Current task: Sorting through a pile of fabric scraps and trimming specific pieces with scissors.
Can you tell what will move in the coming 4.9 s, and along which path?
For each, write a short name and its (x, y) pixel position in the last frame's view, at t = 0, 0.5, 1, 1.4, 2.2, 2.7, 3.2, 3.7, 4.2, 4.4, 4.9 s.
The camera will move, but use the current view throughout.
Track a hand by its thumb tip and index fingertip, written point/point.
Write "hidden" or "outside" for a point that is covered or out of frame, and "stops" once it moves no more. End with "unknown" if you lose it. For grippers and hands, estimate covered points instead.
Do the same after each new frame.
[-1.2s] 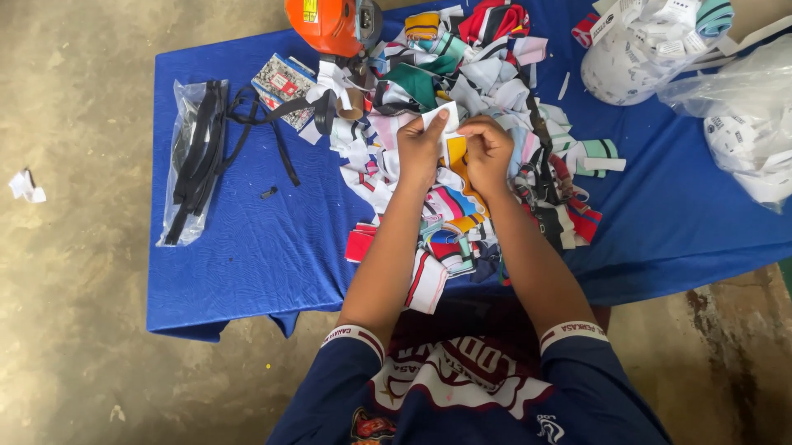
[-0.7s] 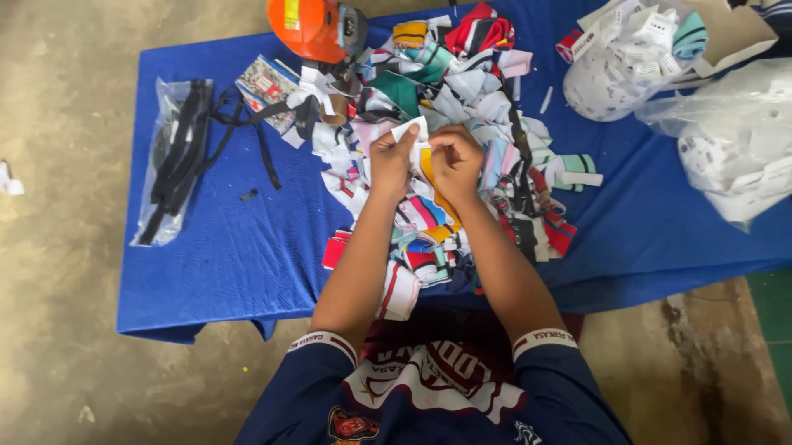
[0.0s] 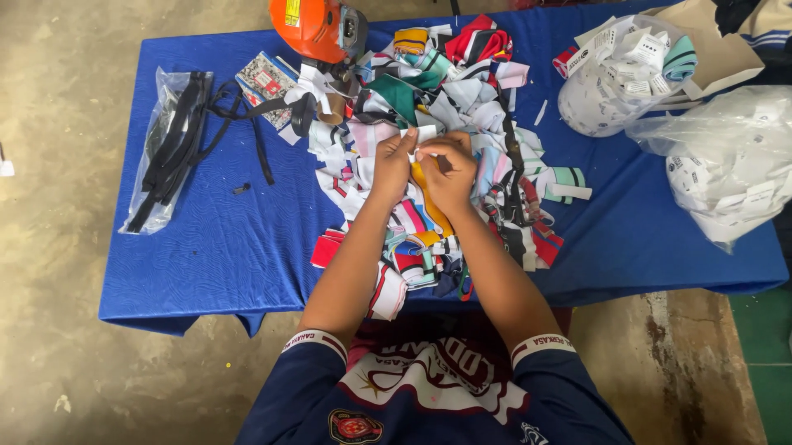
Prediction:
yellow fabric strip with purple stripes and white edge: (422, 179) (432, 191) (434, 184) (439, 180) (462, 152) (463, 150) (428, 169) (438, 164) (410, 170) (404, 165) (388, 148)
left hand: (411, 129)/(414, 151) (435, 148)/(431, 160) (429, 139)/(436, 148) (444, 151)/(442, 160) (450, 197)/(457, 200) (442, 179)/(451, 184) (412, 141)/(446, 144) (430, 164)/(451, 164) (401, 170)/(422, 162) (390, 155)/(411, 122) (355, 143)/(380, 101)
right hand: (419, 147)/(419, 151) (423, 136)/(425, 138) (430, 139)/(425, 132) (442, 133)/(442, 129) (483, 83)/(488, 82) (503, 83)/(506, 87) (439, 169)/(421, 112) (432, 136)/(424, 118) (441, 152)/(422, 135) (428, 158)/(420, 166) (437, 161)/(440, 172)

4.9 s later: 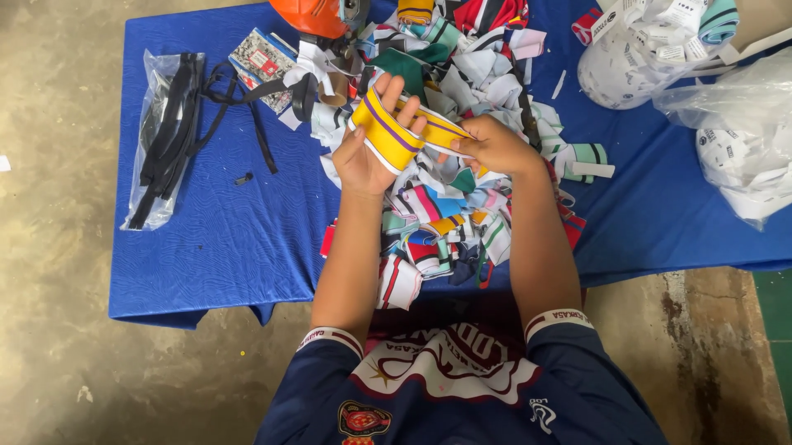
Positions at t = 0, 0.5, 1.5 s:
yellow fabric strip with purple stripes and white edge: (396, 131) (407, 129) (470, 154)
left hand: (362, 127)/(387, 79) (362, 114)/(353, 66) (477, 170)/(472, 154)
right hand: (449, 142)/(451, 154) (463, 156)/(454, 161) (485, 151)/(467, 163)

